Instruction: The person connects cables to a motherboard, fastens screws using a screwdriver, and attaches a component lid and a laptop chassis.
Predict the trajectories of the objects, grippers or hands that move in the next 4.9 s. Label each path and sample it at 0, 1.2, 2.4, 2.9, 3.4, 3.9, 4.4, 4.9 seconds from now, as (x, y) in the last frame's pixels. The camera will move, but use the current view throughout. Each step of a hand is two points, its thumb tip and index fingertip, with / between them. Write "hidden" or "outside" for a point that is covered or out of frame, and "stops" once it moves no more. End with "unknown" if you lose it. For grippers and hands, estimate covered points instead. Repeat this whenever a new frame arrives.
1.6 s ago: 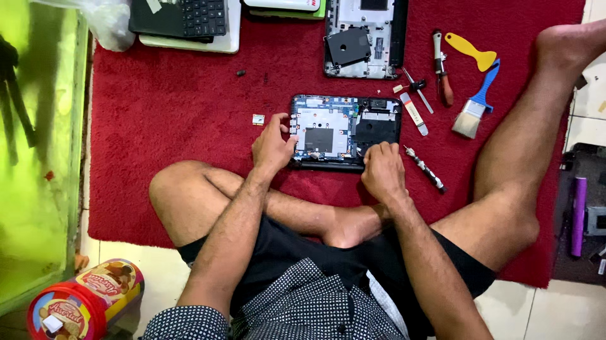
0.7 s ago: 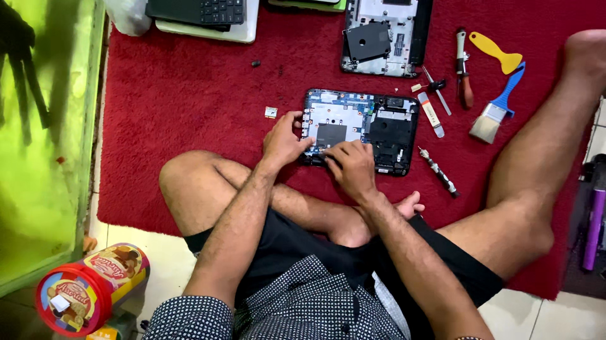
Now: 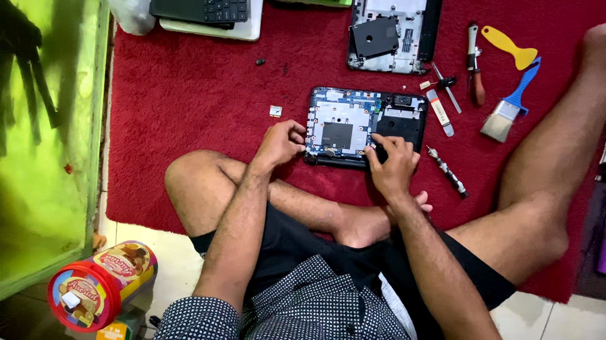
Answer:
left hand: (301, 149)/(304, 132) (302, 145)/(305, 130) (304, 146)/(305, 132) (308, 138)/(305, 119) (310, 127)/(304, 113) (333, 133)/(341, 109) (344, 145)/(353, 125) (352, 153)/(361, 136)
right hand: (368, 150)/(373, 139) (369, 149)/(379, 133) (366, 151)/(374, 138) (368, 145)/(371, 137) (368, 144)/(372, 137) (368, 161)/(372, 138) (381, 159)/(379, 144) (379, 152)/(379, 143)

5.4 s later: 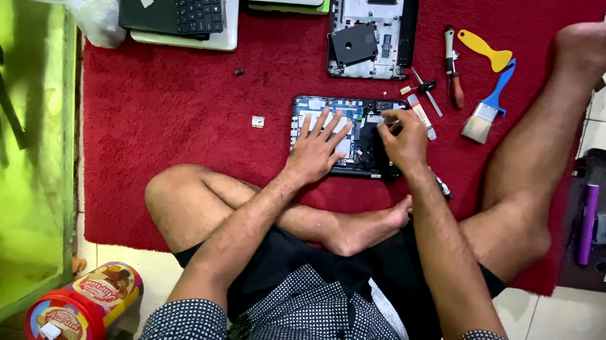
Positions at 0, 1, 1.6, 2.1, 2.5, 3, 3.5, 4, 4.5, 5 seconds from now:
small black speaker component with cable: (427, 86) hidden (424, 85) (381, 76) (318, 105) (315, 103) (317, 103) (318, 104) hidden hidden
left hand: (347, 153)/(351, 126) (346, 148)/(350, 122) (363, 129)/(359, 106) (332, 127)/(340, 106) (298, 109)/(300, 97) (312, 111)/(315, 98) (313, 110)/(316, 99) (319, 109)/(320, 100) (341, 112)/(345, 103) (350, 112)/(350, 108)
right hand: (381, 126)/(383, 113) (414, 84)/(429, 80) (418, 91)/(437, 74) (371, 83)/(380, 64) (321, 111)/(318, 99) (324, 111)/(320, 99) (323, 111)/(319, 99) (336, 104)/(329, 94) (360, 112)/(359, 98) (366, 117)/(367, 113)

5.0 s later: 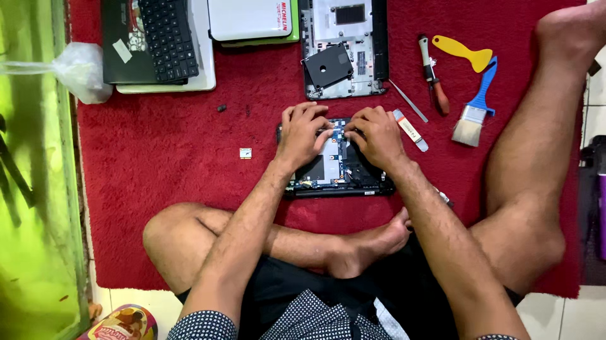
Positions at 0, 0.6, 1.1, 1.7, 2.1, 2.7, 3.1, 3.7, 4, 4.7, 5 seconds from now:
black and white screwdriver: (442, 196) (442, 196) (442, 196) (442, 196) (442, 196) (430, 170) (425, 153) (425, 149) (425, 144) (381, 193) (360, 189)
left hand: (330, 132)/(330, 128) (332, 131)/(336, 121) (288, 155)/(289, 140) (289, 173)/(272, 141) (280, 177)/(275, 160) (265, 162)/(267, 154) (250, 143)/(250, 138) (253, 140)/(252, 138) (246, 134)/(245, 133) (287, 162)/(279, 147) (318, 169)/(316, 158)
right hand: (347, 135)/(347, 130) (343, 132)/(351, 132) (343, 136)/(345, 134) (340, 141)/(339, 136) (369, 158)/(370, 141) (426, 174)/(427, 160) (415, 151)/(425, 137) (414, 150)/(424, 131) (418, 152)/(426, 127) (382, 184)/(388, 168) (362, 180)/(365, 173)

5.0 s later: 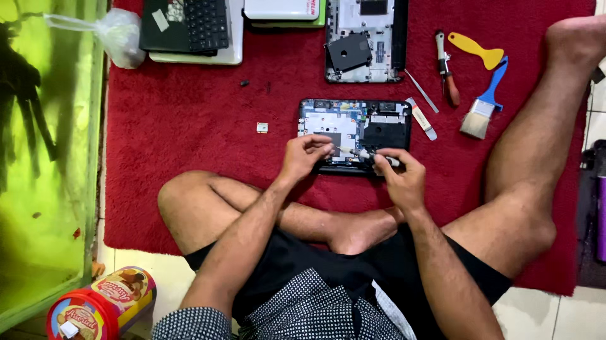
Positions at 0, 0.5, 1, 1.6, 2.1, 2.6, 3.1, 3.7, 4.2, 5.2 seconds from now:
black and white screwdriver: (373, 157) (373, 155) (373, 156) (380, 147) (385, 104) (367, 102) (355, 99) (356, 95) hidden hidden
left hand: (331, 149)/(330, 139) (333, 149)/(333, 139) (334, 153)/(335, 143) (340, 115)/(342, 107) (347, 120)/(351, 111) (348, 121)/(350, 115) (347, 121)/(350, 114) (347, 122)/(349, 116) (347, 122)/(351, 115) (290, 165)/(294, 155)
right hand: (373, 159)/(377, 153) (377, 153)/(379, 150) (370, 157)/(373, 151) (386, 147)/(389, 144) (386, 102)/(391, 99) (368, 100)/(369, 97) (354, 98)/(357, 95) (356, 96)/(345, 80) (355, 93)/(348, 87) (356, 96)/(344, 77)

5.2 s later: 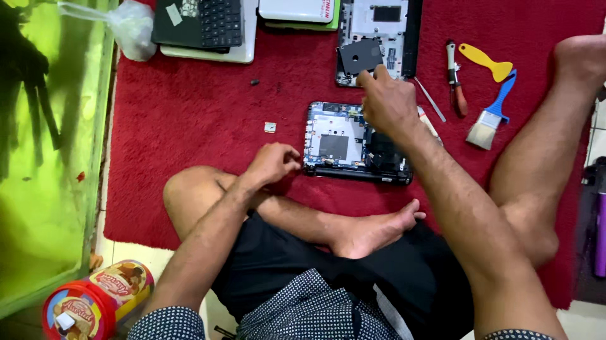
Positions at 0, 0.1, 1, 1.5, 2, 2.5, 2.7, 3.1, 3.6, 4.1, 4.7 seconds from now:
black and white screwdriver: hidden hidden (354, 174) (355, 177) (360, 176) (361, 176) (362, 175) (369, 188) (368, 195) (365, 176) (366, 176)
left hand: (297, 166)/(301, 156) (300, 173)/(302, 157) (311, 168)/(303, 155) (310, 168)/(305, 155) (316, 161)/(316, 156) (321, 167)/(321, 165) (322, 168)/(322, 165) (322, 169)/(323, 166) (324, 168)/(322, 165) (323, 167)/(323, 163) (322, 171)/(322, 170)
right hand: (368, 99)/(357, 80) (368, 102)/(359, 84) (332, 171)/(335, 161) (331, 168)/(330, 166) (339, 169)/(328, 166) (333, 165)/(335, 165) (333, 166)/(334, 166) (339, 180)/(333, 170) (342, 187)/(332, 169) (339, 168)/(337, 165) (340, 171)/(335, 167)

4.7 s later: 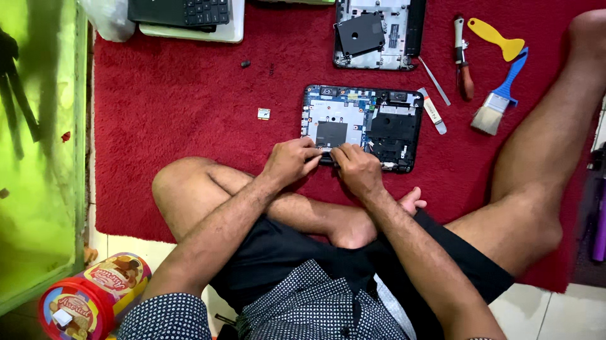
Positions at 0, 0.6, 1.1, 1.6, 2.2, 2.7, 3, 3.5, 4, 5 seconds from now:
black and white screwdriver: (365, 163) (367, 165) hidden hidden (399, 168) (393, 171) (392, 173) stops
left hand: (319, 159)/(319, 158) (319, 154)/(319, 152) (318, 152)/(317, 151) (321, 152)/(317, 151) (331, 149)/(330, 142) (359, 155)/(360, 151) (358, 159)/(358, 154) (359, 159)/(359, 156) (362, 156)/(360, 158) (360, 152)/(362, 148)
right hand: (338, 159)/(333, 154) (335, 156)/(336, 154) (334, 153)/(333, 151) (338, 152)/(335, 151) (376, 162)/(378, 155) (373, 168)/(369, 162) stops

